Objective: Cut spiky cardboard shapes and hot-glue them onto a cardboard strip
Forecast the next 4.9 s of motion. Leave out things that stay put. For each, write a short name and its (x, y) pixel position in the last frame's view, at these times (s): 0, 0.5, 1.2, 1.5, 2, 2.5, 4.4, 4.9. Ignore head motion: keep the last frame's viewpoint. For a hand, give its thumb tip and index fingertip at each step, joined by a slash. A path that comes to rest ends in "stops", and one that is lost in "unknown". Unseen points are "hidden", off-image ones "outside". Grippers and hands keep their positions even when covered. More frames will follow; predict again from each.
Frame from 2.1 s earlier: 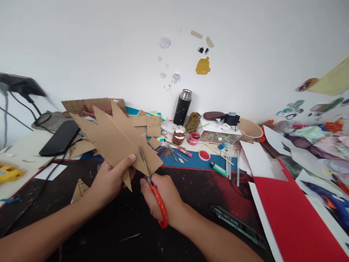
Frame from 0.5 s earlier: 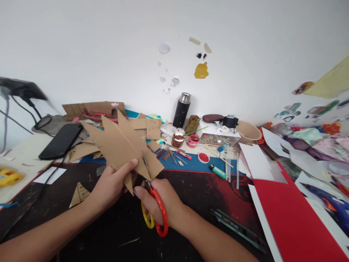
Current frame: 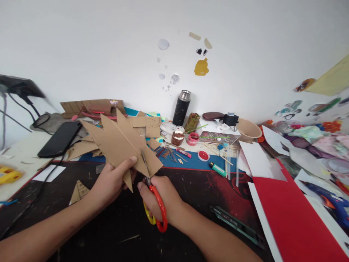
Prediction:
right hand: (132, 188)/(145, 199) (137, 185)/(144, 198) (136, 185)/(140, 197) (136, 189)/(137, 196) (120, 200)/(133, 193) (121, 195)/(135, 194) (124, 187)/(135, 190) (120, 210)/(129, 188)

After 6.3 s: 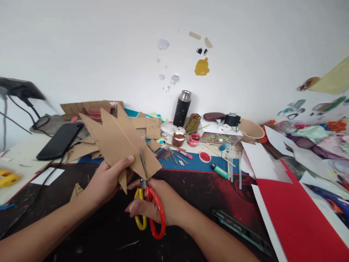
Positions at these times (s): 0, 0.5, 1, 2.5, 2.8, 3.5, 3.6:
spiky brown cardboard piece: (119, 142) (115, 139) (112, 139) hidden (120, 143) stops

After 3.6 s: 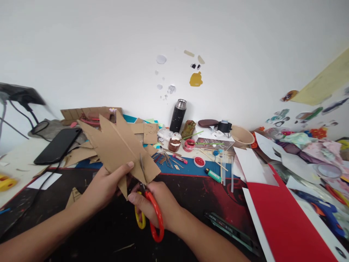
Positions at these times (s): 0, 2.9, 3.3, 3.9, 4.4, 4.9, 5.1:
spiky brown cardboard piece: (118, 148) (115, 135) (136, 156) (151, 149) (142, 149) (109, 122) (107, 120)
scissors with red and yellow handles: (145, 189) (160, 166) (157, 172) (165, 170) (157, 174) (137, 192) (139, 191)
left hand: (138, 163)/(132, 167) (125, 148)/(115, 151) (135, 165)/(127, 159) (140, 161)/(136, 172) (136, 154)/(129, 164) (104, 126)/(96, 137) (101, 124)/(92, 139)
right hand: (118, 201)/(130, 202) (152, 165)/(147, 174) (142, 172)/(147, 177) (150, 165)/(157, 171) (140, 174)/(146, 179) (131, 207)/(120, 198) (130, 200)/(123, 198)

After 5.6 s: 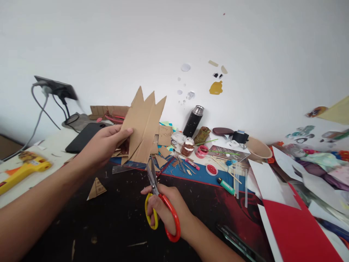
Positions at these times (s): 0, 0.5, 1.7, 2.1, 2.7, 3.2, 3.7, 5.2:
left hand: (138, 131)/(129, 140) (139, 132)/(130, 145) (141, 134)/(131, 149) (141, 134)/(130, 147) (140, 133)/(129, 146) (134, 128)/(126, 141) (138, 133)/(130, 147) (138, 133)/(131, 149)

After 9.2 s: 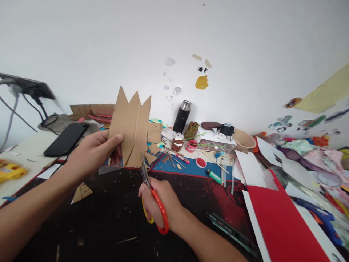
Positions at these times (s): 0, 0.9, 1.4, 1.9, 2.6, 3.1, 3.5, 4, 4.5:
right hand: (138, 187)/(140, 197) (135, 189)/(137, 197) (127, 196)/(135, 192) (135, 184)/(139, 195) (138, 185)/(141, 197) (137, 186)/(141, 199) (136, 185)/(139, 196) (127, 197)/(135, 184) (127, 198)/(135, 183)

